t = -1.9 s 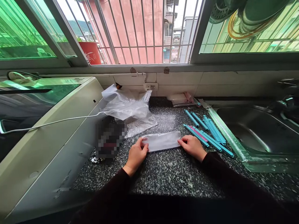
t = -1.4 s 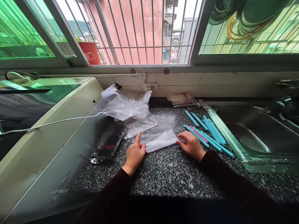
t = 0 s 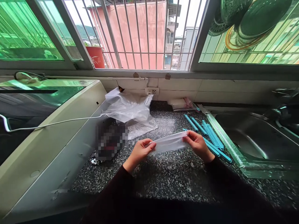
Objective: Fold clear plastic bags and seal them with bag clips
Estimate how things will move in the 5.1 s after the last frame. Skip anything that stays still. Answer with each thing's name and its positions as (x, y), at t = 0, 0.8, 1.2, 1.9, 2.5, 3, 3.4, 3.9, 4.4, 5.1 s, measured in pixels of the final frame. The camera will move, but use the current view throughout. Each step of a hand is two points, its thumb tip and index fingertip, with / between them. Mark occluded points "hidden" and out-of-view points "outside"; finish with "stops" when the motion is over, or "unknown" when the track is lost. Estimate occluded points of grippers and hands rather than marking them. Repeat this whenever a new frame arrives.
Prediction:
small clear plastic bag: (169, 143) (161, 156) (160, 162) (160, 164) (161, 160) (170, 146) (165, 164) (162, 157) (164, 159) (165, 166)
left hand: (157, 144)/(154, 149) (165, 135)/(162, 139) (161, 134)/(159, 139) (164, 135)/(157, 141) (167, 142)/(162, 146) (168, 149)/(163, 151) (163, 137)/(167, 144) (164, 140)/(160, 144) (169, 143)/(165, 146) (171, 147)/(168, 154)
right hand: (183, 136)/(184, 140) (171, 138)/(169, 138) (168, 141)/(169, 144) (164, 141)/(167, 144) (172, 138)/(171, 135) (180, 133)/(181, 134) (180, 144)/(181, 148) (179, 129)/(172, 129) (173, 135)/(175, 139) (171, 139)/(173, 143)

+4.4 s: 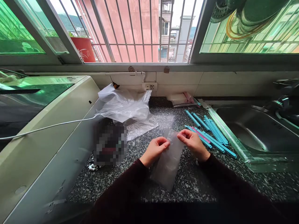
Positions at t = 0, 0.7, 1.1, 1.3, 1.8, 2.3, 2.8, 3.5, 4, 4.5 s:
small clear plastic bag: (169, 160) (170, 168) (175, 162) (177, 158) (166, 160) (165, 157) (165, 158) (164, 158) (163, 158) (161, 157)
pink bag clip: (202, 136) (202, 136) (202, 136) (202, 136) (202, 136) (202, 136) (202, 136) (195, 133) (167, 135) (168, 135)
left hand: (173, 143)/(168, 146) (176, 147)/(172, 154) (179, 159)/(173, 165) (179, 163)/(174, 167) (171, 140)/(169, 145) (169, 139)/(166, 144) (168, 138)/(167, 140) (167, 138)/(165, 143) (166, 138)/(164, 141) (164, 138)/(163, 139)
right hand: (176, 135)/(179, 137) (175, 139)/(176, 142) (178, 134)/(181, 137) (181, 132)/(183, 135) (172, 142)/(172, 142) (206, 134)/(204, 136) (200, 134)/(200, 136) (197, 134)/(202, 137) (177, 138)/(176, 138) (175, 140)/(175, 141)

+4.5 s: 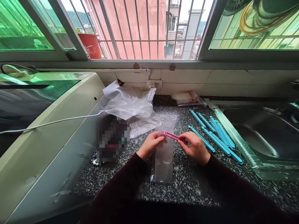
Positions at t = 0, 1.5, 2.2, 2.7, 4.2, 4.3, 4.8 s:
pink bag clip: (173, 136) (175, 134) (172, 139) (172, 140) (182, 139) stops
left hand: (167, 137)/(166, 138) (160, 130)/(159, 134) (158, 127)/(164, 140) (164, 132)/(165, 141) (156, 125)/(158, 134) stops
right hand: (179, 140)/(178, 141) (188, 129)/(182, 135) (178, 141)/(178, 142) (177, 142)/(177, 143) (181, 140)/(179, 134) (182, 140)/(179, 134) (186, 140)/(182, 133)

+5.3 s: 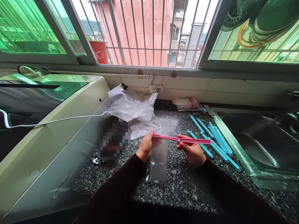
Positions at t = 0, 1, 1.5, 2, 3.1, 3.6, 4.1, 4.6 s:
small clear plastic bag: (158, 157) (161, 156) (162, 158) (164, 162) (163, 161) (163, 162) stops
pink bag clip: (179, 139) (181, 141) (187, 134) (180, 140) (178, 142) (175, 143) (168, 141) (167, 141)
left hand: (155, 128)/(159, 137) (157, 129)/(161, 137) (166, 139)/(166, 139) (171, 145)/(173, 141) (168, 140)/(168, 142) (168, 140)/(170, 140) stops
right hand: (180, 143)/(178, 136) (178, 143)/(178, 139) (184, 136)/(185, 133) (178, 143)/(178, 139) (178, 146)/(178, 141) (178, 146)/(178, 145) (178, 146)/(175, 142) (177, 146)/(174, 144)

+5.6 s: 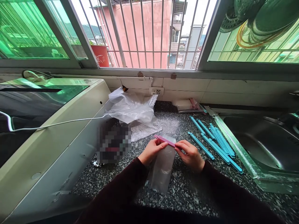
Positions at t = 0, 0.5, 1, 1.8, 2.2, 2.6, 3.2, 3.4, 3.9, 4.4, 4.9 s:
small clear plastic bag: (163, 165) (158, 160) (161, 166) (162, 167) (174, 155) (166, 169) (163, 161) (165, 163) (183, 108) (182, 106) (183, 105)
pink bag clip: (167, 142) (162, 138) (167, 145) (168, 145) (176, 134) (170, 145) (165, 139) (167, 141) (193, 103) stops
left hand: (169, 143)/(168, 145) (157, 133)/(155, 137) (167, 140)/(162, 146) (166, 139)/(164, 145) (173, 154)/(171, 162) (168, 143)/(169, 146) (163, 137)/(164, 140) (166, 139)/(168, 142) (178, 111)/(177, 112) (175, 105)/(176, 106) (176, 109)/(175, 110)
right hand: (176, 148)/(173, 146) (175, 147)/(174, 146) (173, 150)/(175, 156) (174, 149)/(175, 152) (184, 137)/(185, 143) (176, 147)/(176, 150) (176, 147)/(177, 142) (178, 146)/(179, 146) (196, 108)/(198, 110) (191, 105)/(194, 106) (191, 104)/(194, 106)

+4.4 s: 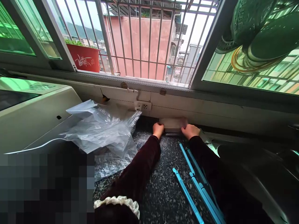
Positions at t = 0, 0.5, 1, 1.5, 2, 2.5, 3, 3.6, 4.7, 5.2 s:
large clear plastic bag: (99, 128) (99, 128) (103, 132) (93, 127) (85, 130) outside outside outside hidden hidden
left hand: (163, 125)/(164, 125) (163, 133)/(161, 132) (82, 114)/(84, 113) (71, 103)/(76, 107) outside outside outside outside unknown
right hand: (182, 127)/(186, 128) (181, 128)/(185, 130) (126, 131)/(130, 131) (96, 117)/(103, 115) (142, 156)/(138, 157) outside outside unknown

